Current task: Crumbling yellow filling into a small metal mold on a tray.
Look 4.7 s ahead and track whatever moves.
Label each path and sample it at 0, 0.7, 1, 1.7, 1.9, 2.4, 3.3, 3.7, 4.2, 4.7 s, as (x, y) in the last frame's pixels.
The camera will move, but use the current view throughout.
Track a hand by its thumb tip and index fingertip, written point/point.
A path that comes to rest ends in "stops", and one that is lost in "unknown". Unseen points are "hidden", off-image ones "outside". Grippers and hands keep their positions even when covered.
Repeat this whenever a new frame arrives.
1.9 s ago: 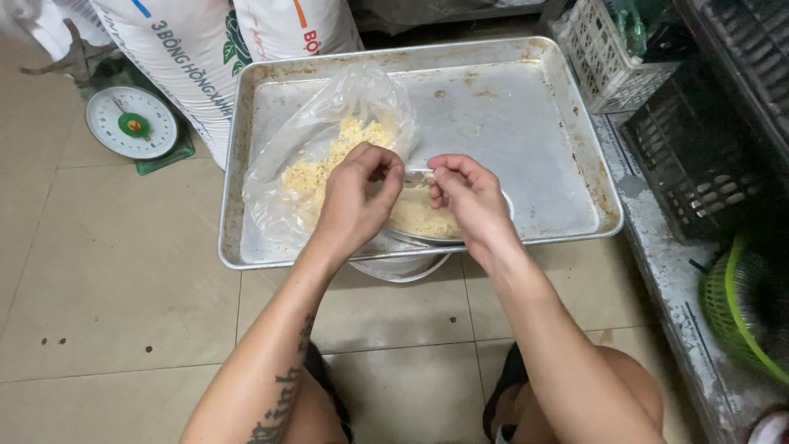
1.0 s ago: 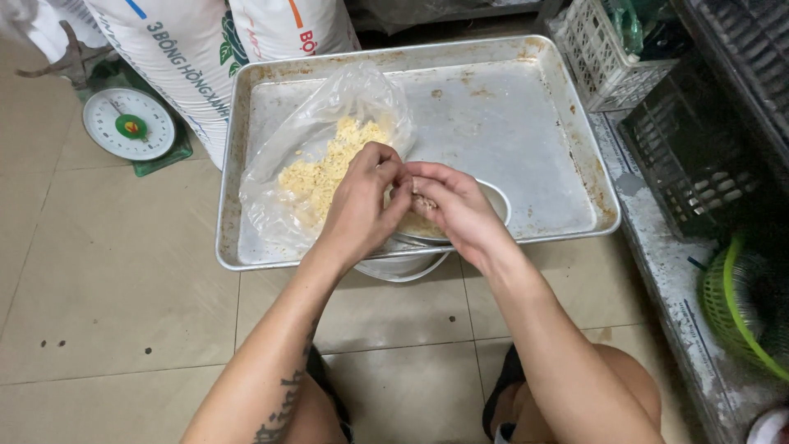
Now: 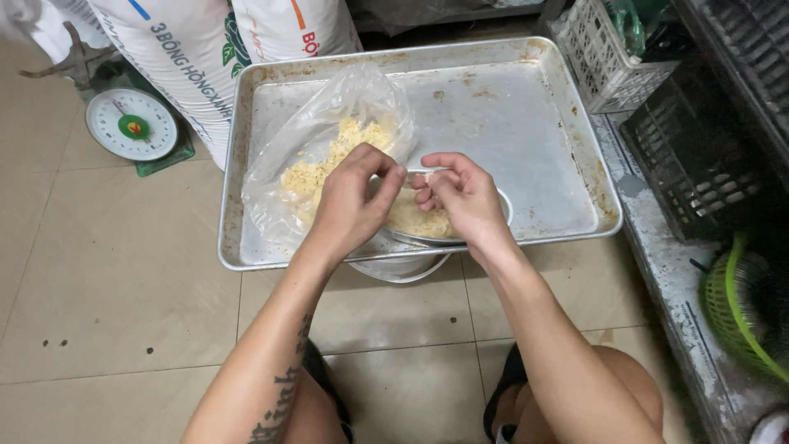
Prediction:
small tuft of yellow shredded filling: (427, 180) (410, 181) (426, 181) (431, 171) (416, 177) (413, 187) (414, 177) (424, 175) (423, 186) (420, 181)
left hand: (400, 174)/(394, 176) (401, 171)/(397, 170) (382, 153)/(381, 156) (384, 154)/(381, 159) (403, 181)/(402, 170) (410, 189)/(408, 180) (398, 173)/(398, 170) (390, 164)/(388, 169) (401, 171)/(396, 170) (395, 166)/(393, 167)
right hand: (432, 176)/(424, 162) (416, 180)/(408, 182) (426, 173)/(422, 177) (432, 166)/(424, 172) (424, 177)/(422, 178) (421, 183)/(412, 172) (424, 179)/(418, 166) (429, 168)/(421, 173) (429, 166)/(422, 179) (424, 173)/(422, 178)

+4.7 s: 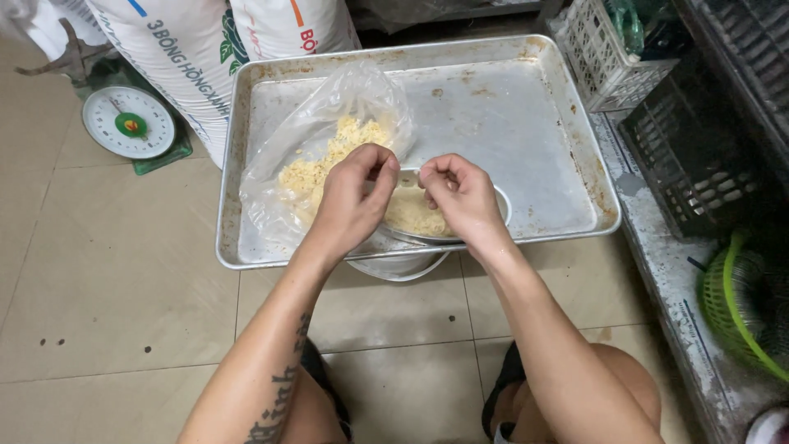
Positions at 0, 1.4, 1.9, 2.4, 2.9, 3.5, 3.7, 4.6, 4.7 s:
small tuft of yellow shredded filling: (420, 180) (431, 198) (415, 177) (410, 176) (427, 174) (412, 173) (411, 175) (415, 171) (415, 179)
left hand: (395, 166)/(393, 167) (423, 207)/(418, 196) (404, 181)/(403, 174) (403, 182)/(400, 176) (391, 164)/(389, 168) (401, 171)/(399, 172) (403, 172)/(398, 174) (400, 170)/(393, 173) (403, 180)/(400, 166)
right hand: (424, 172)/(422, 177) (454, 153)/(420, 155) (425, 177)/(422, 169) (416, 181)/(411, 179) (429, 167)/(424, 173) (424, 170)/(416, 176) (417, 176)/(413, 178) (427, 169)/(423, 173) (420, 181)/(428, 164)

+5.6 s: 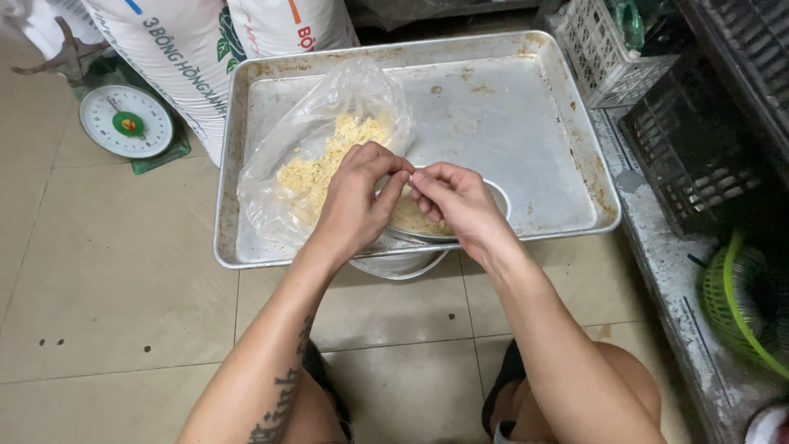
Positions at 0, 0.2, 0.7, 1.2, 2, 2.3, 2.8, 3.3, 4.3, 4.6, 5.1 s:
small tuft of yellow shredded filling: (411, 178) (412, 173) (408, 182) (409, 176) (409, 177) (433, 165) (409, 177) (412, 170) (438, 191) (428, 194) (425, 195)
left hand: (403, 178)/(408, 170) (402, 173)/(404, 167) (403, 184)/(398, 179) (398, 166)/(396, 165) (404, 182)/(400, 176) (383, 160)/(383, 166) (400, 184)/(397, 177) (398, 167)/(395, 167) (400, 184)/(399, 168) (415, 205)/(418, 190) (418, 205)/(423, 190)
right hand: (418, 178)/(411, 183) (418, 177)/(410, 179) (413, 182)/(410, 179) (417, 184)/(414, 190) (414, 181)/(415, 179) (435, 164)/(433, 166) (412, 181)/(415, 176) (420, 174)/(420, 172) (453, 152)/(427, 157) (450, 152)/(415, 154) (439, 157)/(412, 154)

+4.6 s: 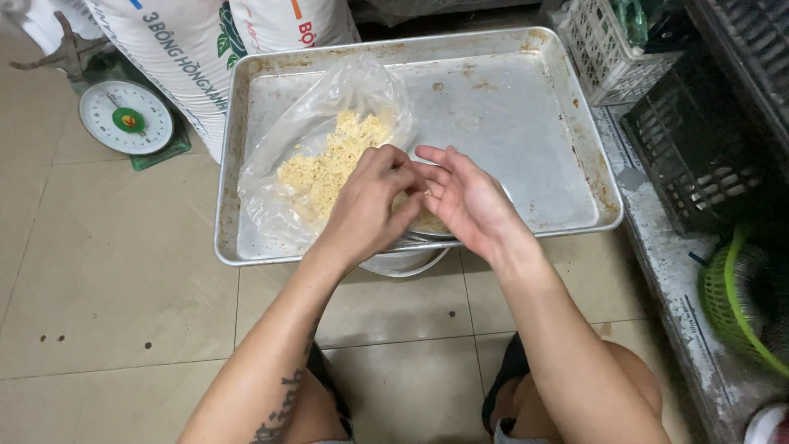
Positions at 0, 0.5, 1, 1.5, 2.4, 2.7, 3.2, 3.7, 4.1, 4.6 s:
small tuft of yellow shredded filling: (428, 192) (425, 193) (409, 178) (416, 176) (409, 176) (406, 177) (427, 169) (422, 170) (405, 174) (408, 175)
left hand: (415, 204)/(417, 188) (418, 204)/(423, 189) (404, 176)/(401, 172) (388, 166)/(384, 164) (398, 177)/(391, 172) (404, 179)/(394, 179) (390, 162)/(386, 167) (382, 158)/(380, 160) (394, 172)/(390, 168) (406, 181)/(397, 177)
right hand: (450, 150)/(415, 152) (439, 155)/(411, 152) (414, 178)/(411, 183) (418, 174)/(416, 179) (416, 174)/(414, 176) (411, 180)/(409, 179) (431, 163)/(427, 166) (426, 165)/(422, 169) (414, 174)/(410, 178) (412, 178)/(408, 180)

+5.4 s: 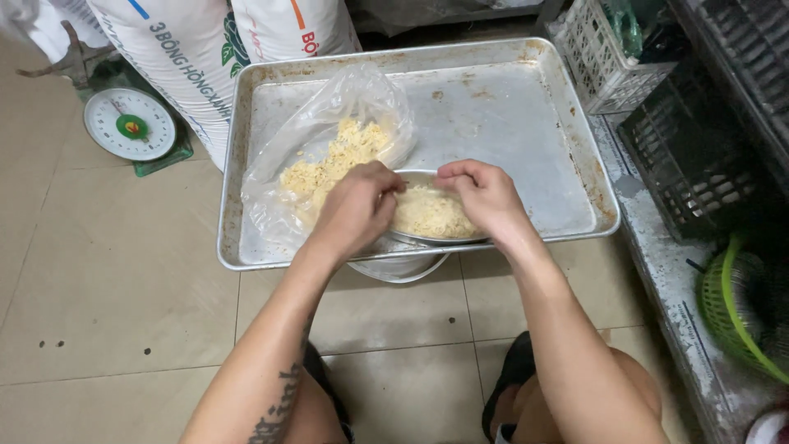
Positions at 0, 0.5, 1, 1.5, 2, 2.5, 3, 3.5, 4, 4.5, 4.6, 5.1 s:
clump of yellow shredded filling: hidden hidden hidden hidden hidden hidden (339, 135) (333, 126) (311, 120) (308, 129) (324, 140) (410, 168)
left hand: (387, 196)/(399, 190) (399, 196)/(407, 187) (435, 203)/(434, 187) (406, 188)/(407, 181) (426, 195)/(421, 192) (330, 143)/(336, 134) (335, 143)/(339, 131) (327, 123)/(328, 120) (306, 113)/(305, 109) (300, 113)/(299, 110) (304, 124)/(303, 122) (398, 150)/(403, 150)
right hand: (456, 176)/(440, 175) (490, 141)/(456, 144) (486, 135)/(446, 127) (516, 124)/(460, 112) (501, 130)/(466, 119) (511, 124)/(475, 126) (484, 130)/(448, 140) (479, 139)/(444, 151) (458, 155)/(438, 157) (449, 156)/(432, 160) (450, 156)/(431, 161) (447, 153)/(412, 167)

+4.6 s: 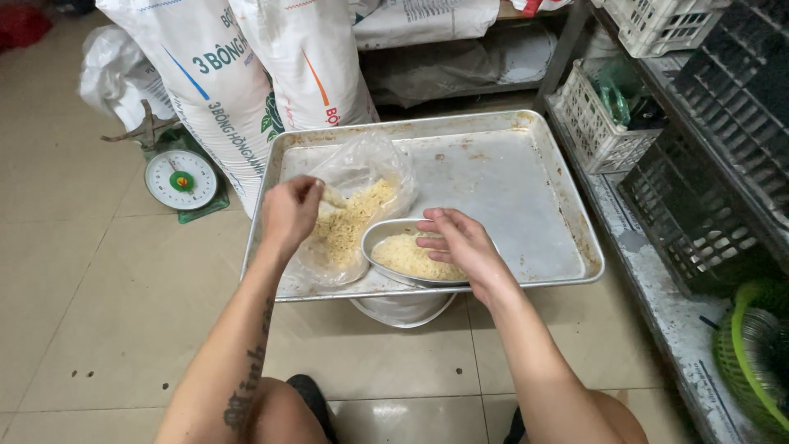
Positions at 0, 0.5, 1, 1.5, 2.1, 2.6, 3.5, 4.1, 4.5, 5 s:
clump of yellow shredded filling: (333, 196) (404, 222) (411, 235) (416, 239) (433, 239) (437, 237) (434, 240) (428, 248) (430, 245) (428, 236)
left hand: (317, 182)/(317, 180) (394, 207)/(399, 206) (404, 233)/(407, 228) (406, 236)/(411, 230) (407, 238)/(408, 235) (404, 230)/(405, 232) (407, 237)/(405, 236) (410, 237)/(408, 233) (413, 245)/(417, 234) (394, 222)/(396, 222)
right hand: (439, 213)/(425, 216) (437, 210)/(408, 221) (419, 230)/(410, 233) (422, 236)/(419, 241) (418, 234)/(417, 239) (423, 228)/(421, 230) (418, 234)/(420, 236) (432, 218)/(416, 237) (429, 226)/(421, 225) (430, 229)/(421, 231)

